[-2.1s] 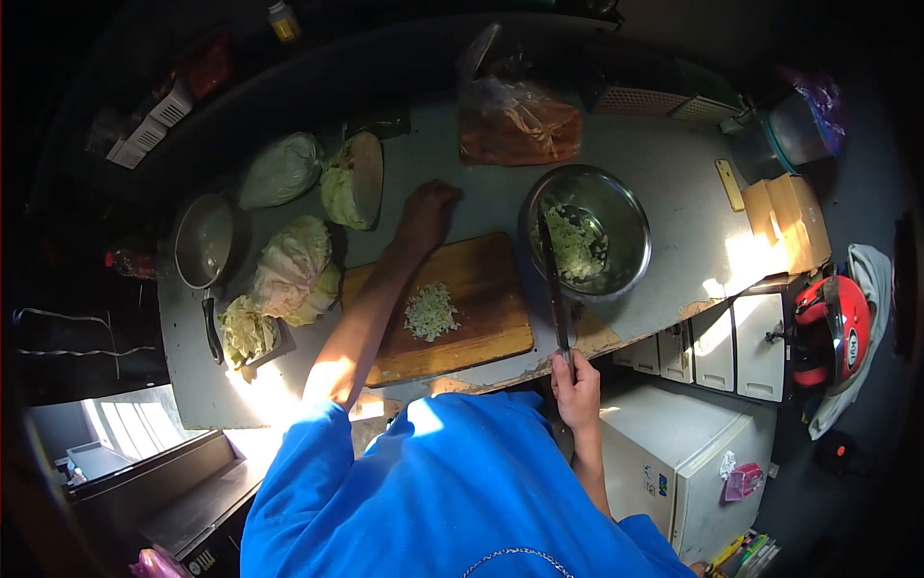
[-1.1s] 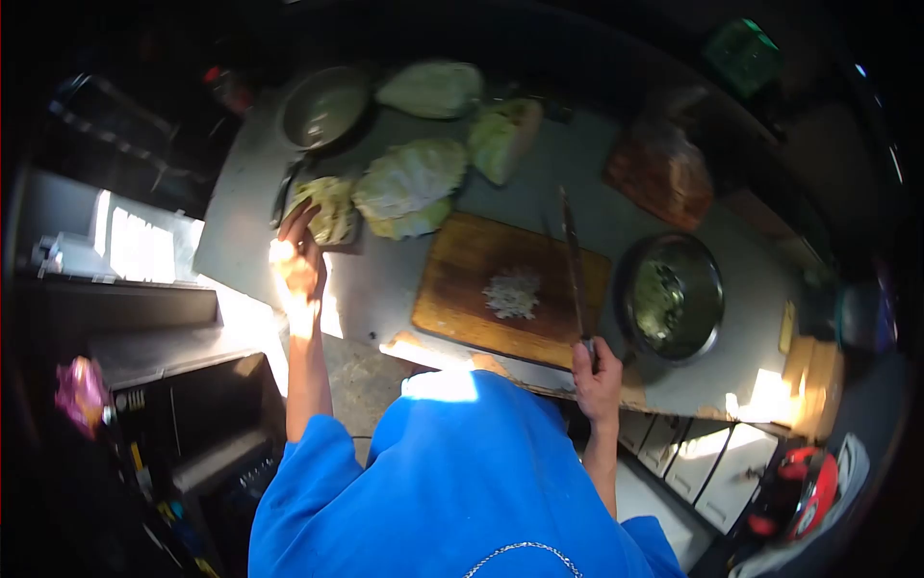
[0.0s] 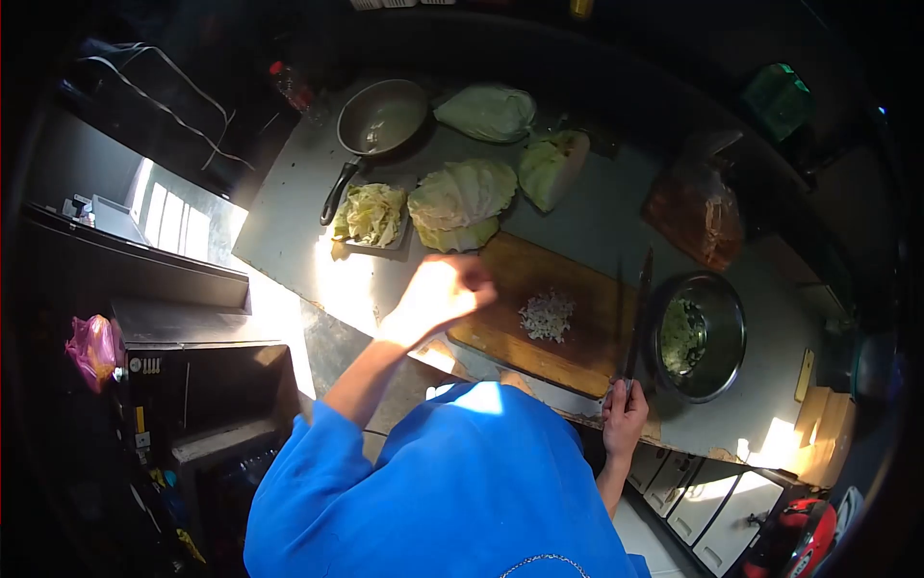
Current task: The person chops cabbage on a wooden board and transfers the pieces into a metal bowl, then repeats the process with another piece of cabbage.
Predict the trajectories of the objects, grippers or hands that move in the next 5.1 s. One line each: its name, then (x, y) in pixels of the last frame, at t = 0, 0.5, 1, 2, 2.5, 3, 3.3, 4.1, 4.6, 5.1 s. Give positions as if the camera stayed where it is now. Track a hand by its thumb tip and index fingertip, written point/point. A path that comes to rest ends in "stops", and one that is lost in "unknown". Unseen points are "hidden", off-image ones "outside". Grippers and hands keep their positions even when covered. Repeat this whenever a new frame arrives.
long kitchen knife: (635, 332) (616, 329) (607, 367) (596, 354) (591, 351) (591, 347) (593, 345) (609, 359) (612, 358) (618, 365)
left hand: (487, 285)/(481, 279) (411, 282)/(415, 271) (441, 315)/(442, 300) (428, 332)/(427, 316) (398, 327)/(407, 312) (395, 334)/(402, 325) (386, 298)/(392, 287) (427, 341)/(426, 327) (410, 328)/(414, 323) (521, 391)/(523, 378)
right hand: (619, 379)/(610, 386) (601, 384)/(593, 394) (590, 413)/(581, 422) (577, 406)/(571, 414) (573, 404)/(567, 411) (574, 398)/(567, 405) (577, 396)/(570, 400) (589, 405)/(581, 412) (594, 403)/(587, 410) (602, 410)/(594, 420)

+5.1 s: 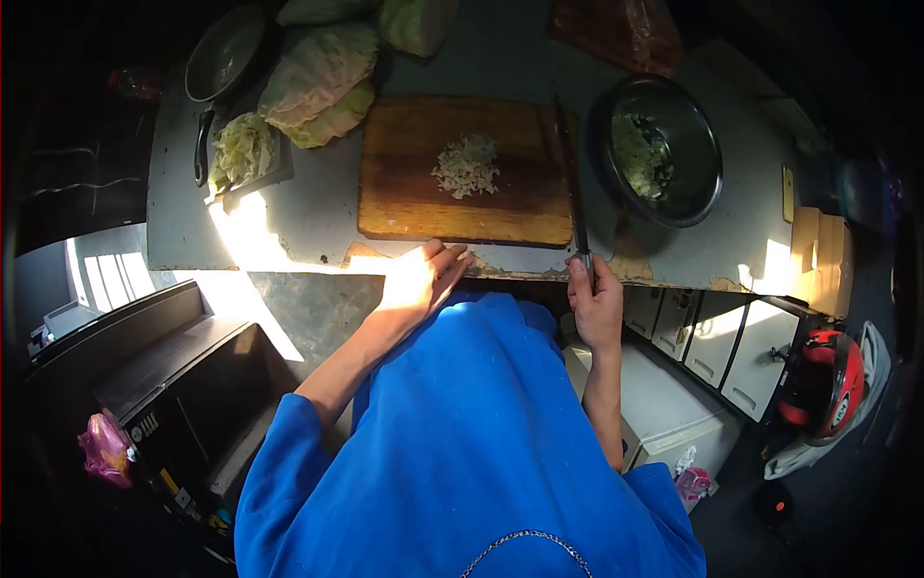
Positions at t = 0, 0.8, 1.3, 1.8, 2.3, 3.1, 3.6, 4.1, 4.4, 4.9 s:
long kitchen knife: (575, 199) (559, 188) (543, 190) (544, 196) (534, 190) (542, 190) (562, 184) (528, 212) (523, 218) (500, 219)
pile of finely chopped cabbage: (466, 166) (466, 166) (466, 166) (466, 166) (466, 166) (466, 166) (466, 166) (466, 166) (486, 175) (481, 176)
left hand: (467, 266)/(464, 250) (466, 265)/(475, 247) (475, 268)/(471, 259) (469, 274)/(471, 264) (459, 281)/(458, 269) (358, 207)/(360, 190) (233, 157)/(230, 146) (497, 201)/(465, 129) (504, 193)/(487, 133) (501, 186)/(489, 143)
right hand: (572, 260)/(568, 273) (566, 250)/(563, 256) (544, 244)/(543, 265) (543, 249)/(536, 256) (526, 239)/(520, 247) (533, 242)/(525, 249) (555, 232)/(547, 248) (545, 258)/(526, 277) (541, 262)/(526, 279) (523, 255)/(509, 280)

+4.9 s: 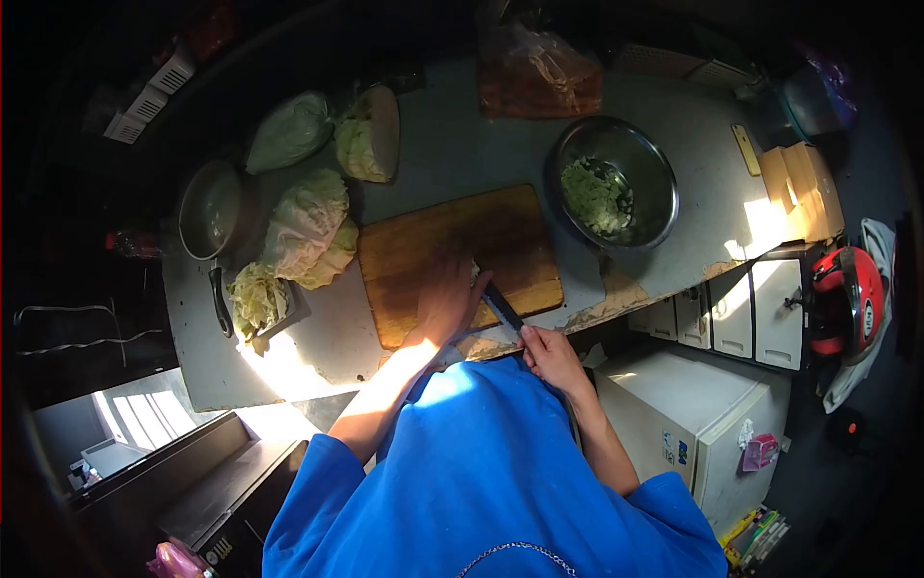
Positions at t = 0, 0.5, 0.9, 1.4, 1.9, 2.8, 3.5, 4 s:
long kitchen knife: (497, 302) (514, 297) (633, 251) (641, 230) (546, 261) (513, 294) (658, 230) (660, 231)
pile of finely chopped cabbage: (469, 270) (466, 274) (463, 277) (460, 280) (460, 280) (485, 261) (601, 210) (601, 210)
left hand: (487, 275)/(465, 242) (504, 261)/(498, 232) (633, 204)/(632, 171) (534, 182)/(537, 168) (454, 299)/(411, 264) (501, 262)/(493, 225) (613, 186)/(612, 172) (602, 189)/(610, 169)
right hand: (525, 327)/(521, 350) (548, 331)/(537, 358) (652, 296)/(633, 314) (658, 279)/(638, 286) (577, 300)/(568, 315) (546, 331)/(536, 351) (668, 280)/(668, 283) (669, 275)/(651, 286)

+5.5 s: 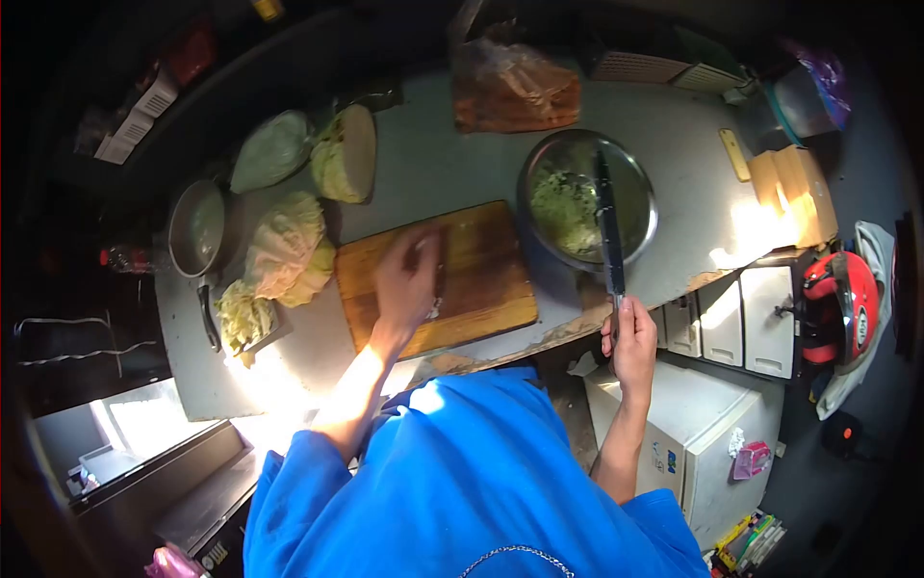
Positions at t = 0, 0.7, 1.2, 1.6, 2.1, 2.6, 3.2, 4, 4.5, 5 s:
long kitchen knife: (611, 246) (458, 326) (560, 308) (659, 259) (668, 261) (651, 221) (647, 216) (511, 277) (491, 290) (493, 295)
small clump of coarse cabbage pieces: hidden hidden hidden hidden hidden hidden (580, 187) (455, 276) (447, 270) (447, 270)
left hand: (442, 243)/(446, 228) (434, 309)/(421, 274) (543, 260)/(552, 212) (575, 236)/(593, 201) (577, 238)/(591, 240) (577, 225)/(585, 221) (582, 200)/(583, 184) (453, 287)/(450, 264) (457, 288)/(448, 271) (464, 288)/(455, 275)
right hand: (618, 300)/(603, 300) (491, 358)/(489, 370) (584, 353)/(566, 363) (662, 313)/(661, 311) (670, 313)/(656, 315) (666, 270)/(652, 270) (661, 265)/(648, 265) (556, 315)/(554, 308) (530, 323)/(533, 317) (528, 331)/(533, 329)

